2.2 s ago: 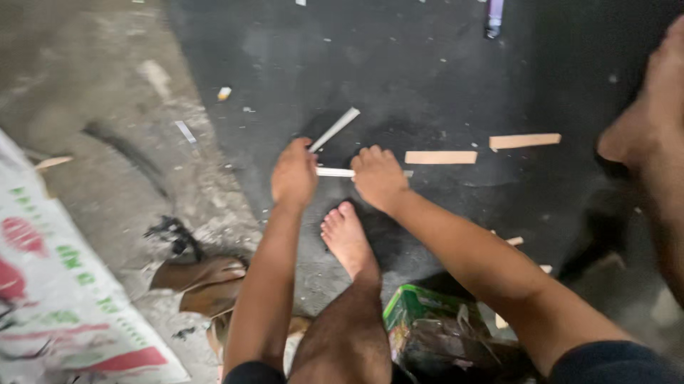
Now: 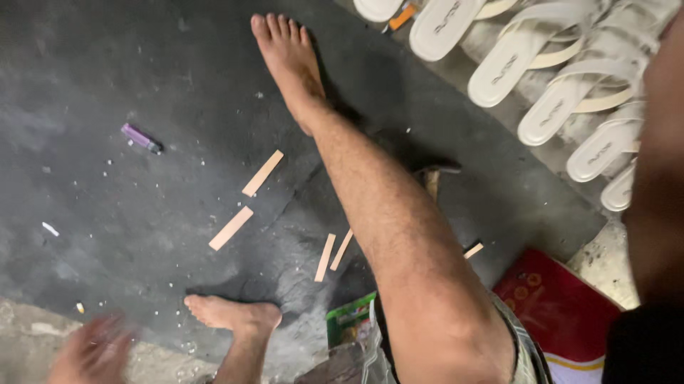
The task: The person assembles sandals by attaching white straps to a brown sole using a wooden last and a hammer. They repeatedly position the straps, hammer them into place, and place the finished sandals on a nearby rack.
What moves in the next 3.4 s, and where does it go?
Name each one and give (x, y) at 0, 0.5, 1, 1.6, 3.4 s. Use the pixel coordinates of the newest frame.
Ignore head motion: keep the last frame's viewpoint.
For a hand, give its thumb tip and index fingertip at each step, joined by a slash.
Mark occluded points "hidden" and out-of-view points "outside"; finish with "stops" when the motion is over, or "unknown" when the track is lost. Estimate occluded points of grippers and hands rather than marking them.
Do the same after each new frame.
wide tan strip: (231, 228) (237, 232) (268, 231) (315, 191) (242, 121)
wide tan strip: (263, 173) (263, 173) (263, 173) (308, 200) (243, 119)
narrow tan strip: (325, 257) (325, 257) (304, 265) (376, 252) hidden
narrow tan strip: (342, 250) (322, 249) (321, 270) (395, 263) hidden
left hand: (161, 301)/(138, 290) (255, 239)/(243, 226) (262, 224)/(257, 219) (312, 209)/(303, 200) (265, 96)/(254, 103)
right hand: (262, 32)/outside (323, 216)/(312, 206) (328, 266)/(321, 262) (399, 251)/(397, 240) unknown

